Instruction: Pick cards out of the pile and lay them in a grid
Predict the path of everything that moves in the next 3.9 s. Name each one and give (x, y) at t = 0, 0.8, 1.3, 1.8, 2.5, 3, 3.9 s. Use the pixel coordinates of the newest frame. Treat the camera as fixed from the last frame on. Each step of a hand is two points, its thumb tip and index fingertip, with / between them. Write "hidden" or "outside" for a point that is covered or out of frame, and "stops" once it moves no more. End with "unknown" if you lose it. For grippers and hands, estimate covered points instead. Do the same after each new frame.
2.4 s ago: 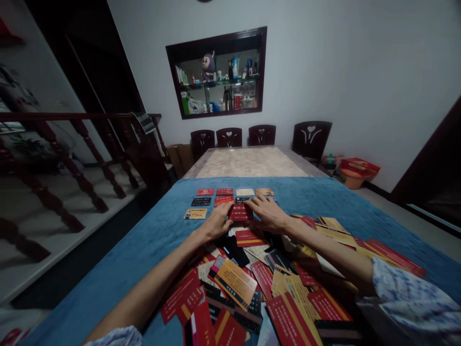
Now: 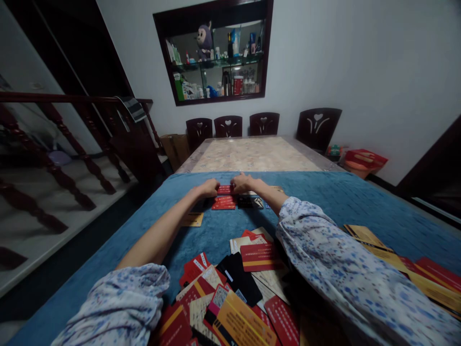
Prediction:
black card with white text: hidden hidden hidden (314, 234) (314, 234) (312, 231) (303, 232)
left hand: (213, 195)/(217, 195) (213, 194)/(218, 194) (215, 196)/(220, 193) (230, 208)/(237, 200) (272, 231)/(281, 221) (294, 237)/(308, 232) (291, 236)/(298, 227)
right hand: (233, 193)/(233, 190) (234, 194)/(234, 191) (239, 194)/(238, 188) (256, 200)/(252, 197) (305, 222)/(298, 218) (321, 243)/(317, 237) (318, 234)/(312, 237)

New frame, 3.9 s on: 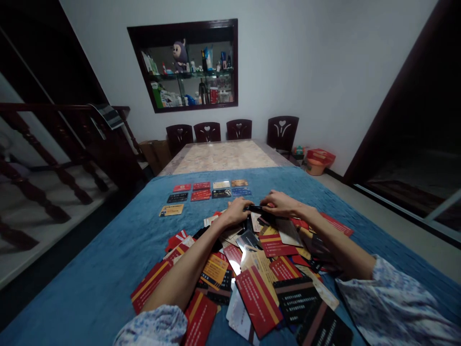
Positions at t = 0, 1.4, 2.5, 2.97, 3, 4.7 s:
black card with white text: (256, 209) (252, 196) (252, 199) (241, 202) (240, 202) (179, 196)
left hand: (248, 213)/(255, 207) (239, 200)/(245, 191) (239, 205)/(245, 196) (230, 210)/(235, 198) (228, 210)/(234, 198) (170, 205)/(178, 196)
right hand: (265, 209)/(263, 212) (264, 202)/(255, 190) (260, 205)/(254, 192) (249, 209)/(244, 196) (247, 209)/(243, 196) (189, 203)/(190, 195)

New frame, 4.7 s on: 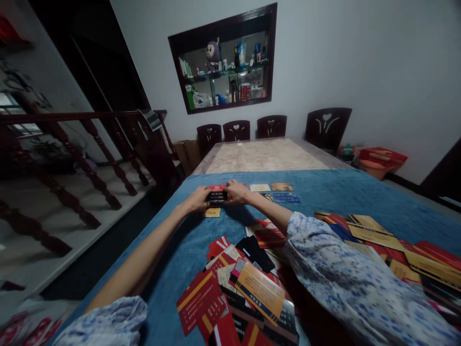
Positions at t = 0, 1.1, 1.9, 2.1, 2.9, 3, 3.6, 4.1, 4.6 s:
left hand: (206, 204)/(214, 195) (203, 203)/(211, 200) (211, 195)/(216, 192) (227, 191)/(229, 194) (298, 207)/(304, 212) (311, 213)/(314, 217) (352, 227)/(352, 229) (350, 230)/(354, 236) (345, 224)/(353, 230)
right hand: (225, 204)/(226, 195) (222, 203)/(221, 196) (231, 197)/(230, 195) (244, 193)/(242, 195) (330, 209)/(324, 212) (355, 216)/(349, 217) (393, 234)/(385, 230) (386, 237)/(377, 234) (383, 236)/(372, 230)

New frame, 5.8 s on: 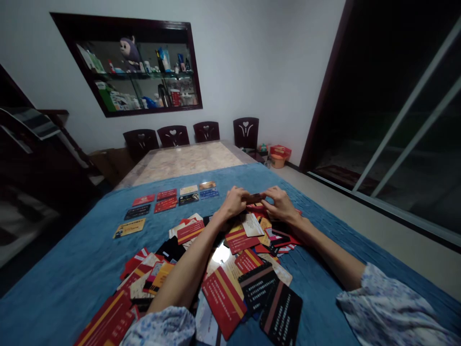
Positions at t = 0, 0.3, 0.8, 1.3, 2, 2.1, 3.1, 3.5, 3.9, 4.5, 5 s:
gold card with black stripe: (254, 198) (252, 196) (252, 194) (256, 198) (254, 201) (254, 201) (253, 199) (242, 207) (224, 213) (190, 222) (156, 227)
left hand: (245, 201)/(252, 201) (243, 201)/(251, 198) (247, 200)/(251, 200) (244, 199)/(251, 186) (243, 203)/(248, 196) (243, 203)/(248, 195) (250, 207)/(247, 194) (231, 212)/(235, 205) (216, 219)/(219, 213) (182, 229)/(189, 220) (152, 235)/(161, 223)
right hand: (261, 199)/(259, 201) (260, 202)/(259, 204) (263, 198)/(258, 197) (266, 201)/(260, 196) (262, 202)/(258, 195) (262, 204)/(257, 194) (258, 203)/(258, 192) (248, 213)/(248, 202) (233, 219)/(231, 205) (202, 226)/(206, 219) (172, 232)/(177, 223)

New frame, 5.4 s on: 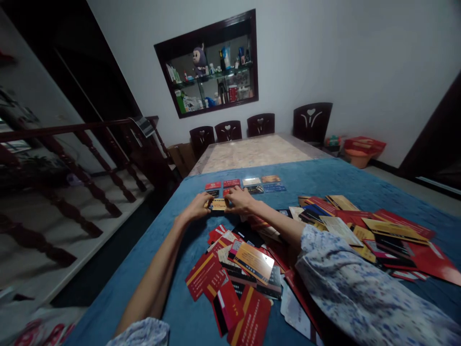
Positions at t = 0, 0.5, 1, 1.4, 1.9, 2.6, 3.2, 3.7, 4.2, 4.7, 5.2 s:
gold card with black stripe: (219, 204) (208, 204) (206, 205) (207, 205) (208, 204) (214, 205) stops
black card with white back: (340, 231) (340, 231) (340, 231) (340, 231) (340, 231) (340, 231) (340, 231) (340, 231) (335, 228) (326, 226) (325, 224)
left hand: (208, 211)/(215, 203) (199, 211)/(206, 206) (197, 213)/(203, 210) (197, 213)/(205, 207) (196, 212)/(203, 207) (211, 205)/(214, 203) (260, 214)/(263, 214) (327, 239)/(331, 234) (338, 242)/(330, 241) (327, 238)/(317, 237) (318, 233)/(315, 238)
right hand: (225, 213)/(228, 206) (214, 213)/(217, 207) (213, 212)/(214, 207) (213, 213)/(216, 208) (213, 211)/(214, 204) (250, 195)/(248, 195) (302, 200)/(299, 202) (336, 213)/(322, 214) (342, 219)/(322, 218) (336, 222)/(324, 221) (338, 229)/(324, 223)

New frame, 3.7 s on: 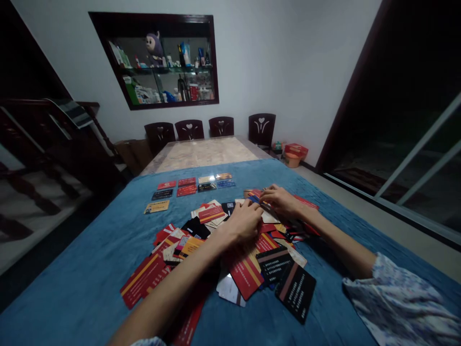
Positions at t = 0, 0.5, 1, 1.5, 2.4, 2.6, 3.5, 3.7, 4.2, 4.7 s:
black card with white back: (269, 217) (265, 214) (260, 214) (259, 213) (253, 203) (252, 204) (249, 202) (247, 201) (232, 196) (214, 189)
left hand: (258, 224)/(261, 220) (264, 225)/(261, 226) (258, 223)/(252, 223) (252, 220)/(251, 225) (241, 202)/(247, 199) (238, 205)/(247, 199) (239, 211)/(242, 199) (237, 210)/(239, 199) (223, 204)/(225, 194) (207, 197)/(210, 189)
right hand: (268, 203)/(259, 205) (271, 207)/(259, 208) (266, 210)/(259, 210) (267, 215)/(259, 212) (263, 198)/(258, 199) (264, 199)/(255, 197) (256, 209)/(250, 192) (254, 208)/(248, 193) (241, 204)/(235, 191) (224, 196)/(220, 187)

